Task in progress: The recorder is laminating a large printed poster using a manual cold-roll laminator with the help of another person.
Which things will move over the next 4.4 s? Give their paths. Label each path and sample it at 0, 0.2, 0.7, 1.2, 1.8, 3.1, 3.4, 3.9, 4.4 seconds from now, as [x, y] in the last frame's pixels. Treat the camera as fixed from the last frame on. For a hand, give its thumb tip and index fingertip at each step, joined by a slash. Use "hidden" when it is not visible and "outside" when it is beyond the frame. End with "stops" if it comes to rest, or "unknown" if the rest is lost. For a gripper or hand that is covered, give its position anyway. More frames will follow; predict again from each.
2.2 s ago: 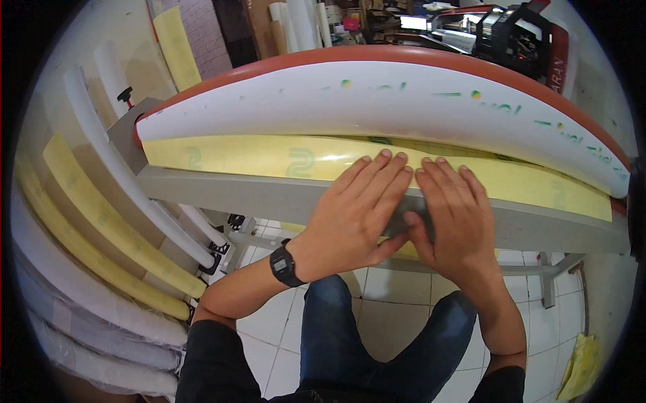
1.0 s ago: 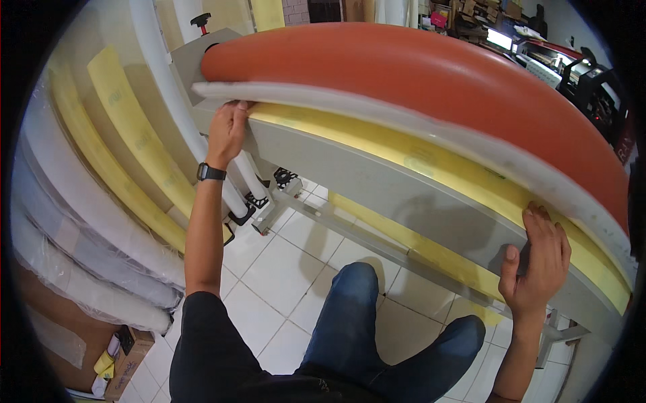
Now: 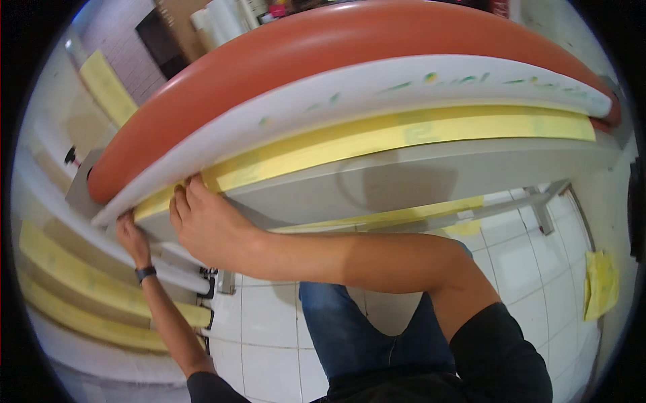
yellow grid-backed laminating film sheet: [348, 141] [367, 144] [362, 144] [396, 143] [353, 146] [383, 155] [395, 135] [376, 153] [381, 156]
white poster with green lettering: [338, 96] [338, 96] [338, 96] [338, 96] [338, 96] [338, 96] [338, 96] [338, 96] [358, 134]
left hand: [125, 219]/[129, 208] [124, 221]/[126, 209] [117, 221]/[118, 209] [119, 220]/[120, 208] [318, 203]/[314, 155] [278, 215]/[264, 178] [395, 187]/[416, 152] [129, 225]/[130, 214] [143, 209]/[117, 193]
right hand: [192, 230]/[186, 197] [248, 232]/[247, 185] [496, 175]/[510, 150] [588, 143]/[590, 138] [419, 182]/[422, 138] [525, 196]/[540, 172] [434, 182]/[432, 144] [594, 152]/[593, 139] [576, 170]/[572, 158]

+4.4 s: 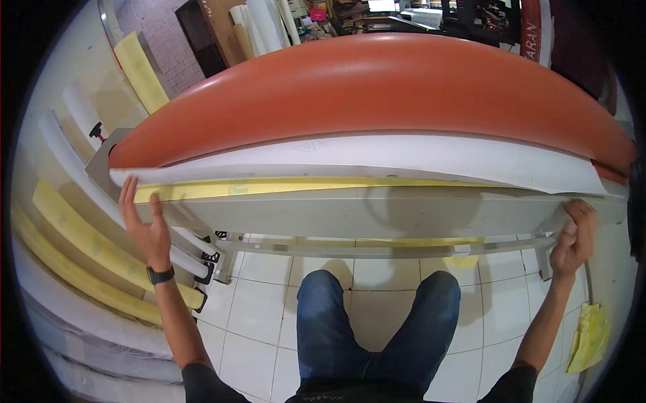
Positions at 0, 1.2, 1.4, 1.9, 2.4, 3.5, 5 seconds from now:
yellow grid-backed laminating film sheet: [348, 183] [362, 196] [387, 188] [442, 182] [545, 189] [593, 184] [589, 196]
white poster with green lettering: [353, 156] [372, 96] [396, 98] [451, 92] [548, 112] [596, 124] [596, 124]
left hand: [156, 192]/[136, 175] [219, 103]/[217, 85] [216, 105]/[216, 86] [234, 72]/[225, 61] [556, 105]/[525, 44] [597, 209]/[598, 192] [593, 209]/[596, 191]
right hand: [574, 218]/[572, 205] [506, 233]/[507, 226] [511, 238]/[513, 233] [598, 213]/[603, 203] [598, 215]/[601, 215] [592, 231]/[599, 224] [594, 223]/[590, 220]

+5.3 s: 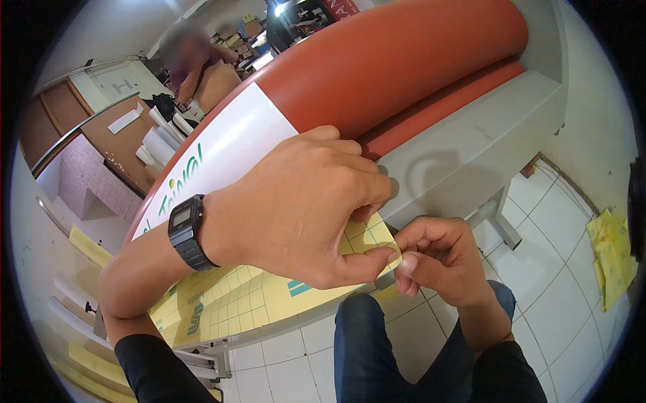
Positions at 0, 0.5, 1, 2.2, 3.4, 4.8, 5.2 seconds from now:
yellow grid-backed laminating film sheet: [242, 292] [241, 293] [246, 293] [234, 302] [232, 309] [226, 331] [227, 334]
left hand: [359, 250]/[343, 219] [360, 252]/[343, 219] [360, 254]/[348, 226] [368, 273]/[375, 244] [372, 269]/[369, 262] [368, 272]/[379, 244] [371, 272]/[382, 246]
right hand: [400, 257]/[385, 254] [396, 260]/[386, 257] [389, 254]/[392, 252] [399, 271]/[401, 272] [402, 263]/[397, 269] [397, 254]/[397, 257] [387, 257]/[391, 261]

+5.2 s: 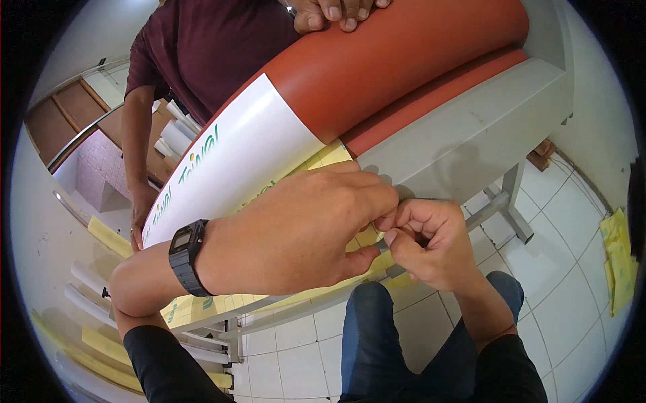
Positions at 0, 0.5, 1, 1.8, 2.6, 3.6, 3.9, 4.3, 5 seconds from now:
yellow grid-backed laminating film sheet: [232, 302] [214, 309] [237, 298] [230, 267] [325, 222] [239, 276] [240, 288] [229, 225] [235, 219]
left hand: [368, 250]/[379, 224] [369, 247]/[376, 227] [351, 217]/[348, 210] [296, 147]/[295, 132] [329, 250]/[319, 215] [315, 214]/[321, 206] [326, 241]/[331, 226] [342, 253]/[352, 220] [348, 253]/[369, 218]
right hand: [387, 237]/[391, 241] [387, 239]/[390, 239] [386, 239]/[384, 239] [382, 233]/[376, 237] [380, 222]/[374, 216] [369, 220]/[366, 203] [374, 222]/[374, 205] [383, 225]/[365, 213] [390, 221]/[380, 231]

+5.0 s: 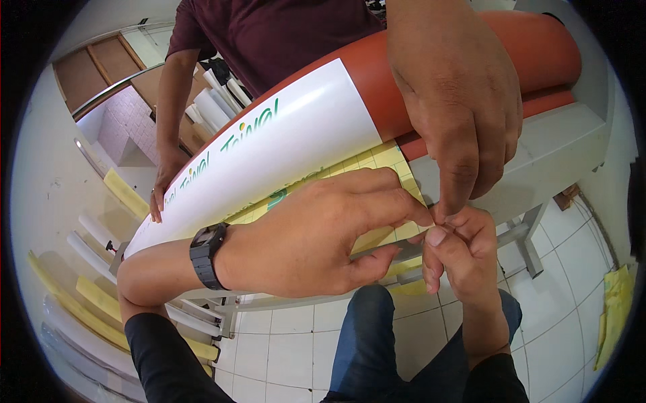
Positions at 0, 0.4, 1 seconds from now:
left hand: [386, 254]/[415, 223] [385, 256]/[418, 225] [407, 235]/[411, 219]

